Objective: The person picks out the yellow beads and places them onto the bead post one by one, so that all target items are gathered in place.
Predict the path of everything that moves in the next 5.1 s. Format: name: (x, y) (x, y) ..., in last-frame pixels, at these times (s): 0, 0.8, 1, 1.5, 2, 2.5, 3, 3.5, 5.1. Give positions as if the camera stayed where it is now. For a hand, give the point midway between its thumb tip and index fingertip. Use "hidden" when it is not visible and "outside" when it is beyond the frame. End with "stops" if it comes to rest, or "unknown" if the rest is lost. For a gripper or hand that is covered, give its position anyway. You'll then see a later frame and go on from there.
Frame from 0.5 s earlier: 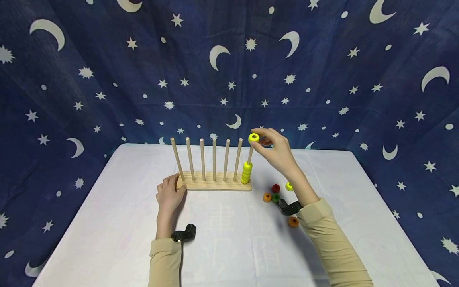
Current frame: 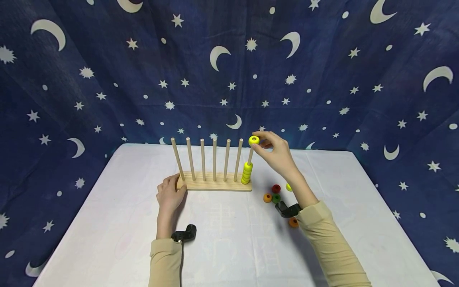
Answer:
yellow bead: (254, 141) (249, 162) stops
right hand: (254, 140) (256, 142) (259, 145) (272, 151) (284, 162) (290, 170) (292, 176) (292, 180) (292, 187)

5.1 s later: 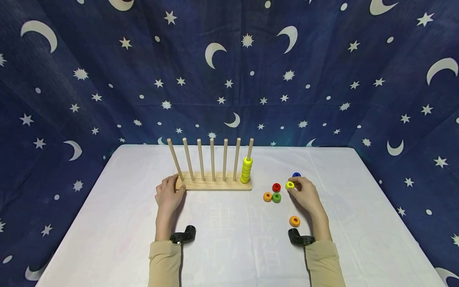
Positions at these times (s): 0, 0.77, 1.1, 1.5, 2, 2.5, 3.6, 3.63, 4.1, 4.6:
yellow bead: (290, 186) (290, 182) (290, 178) (290, 172) (291, 168) (283, 162) (259, 140) (258, 140) (253, 138) hidden
right hand: (292, 185) (291, 182) (292, 177) (292, 172) (293, 167) (284, 161) (260, 139) (259, 138) (254, 137) unknown

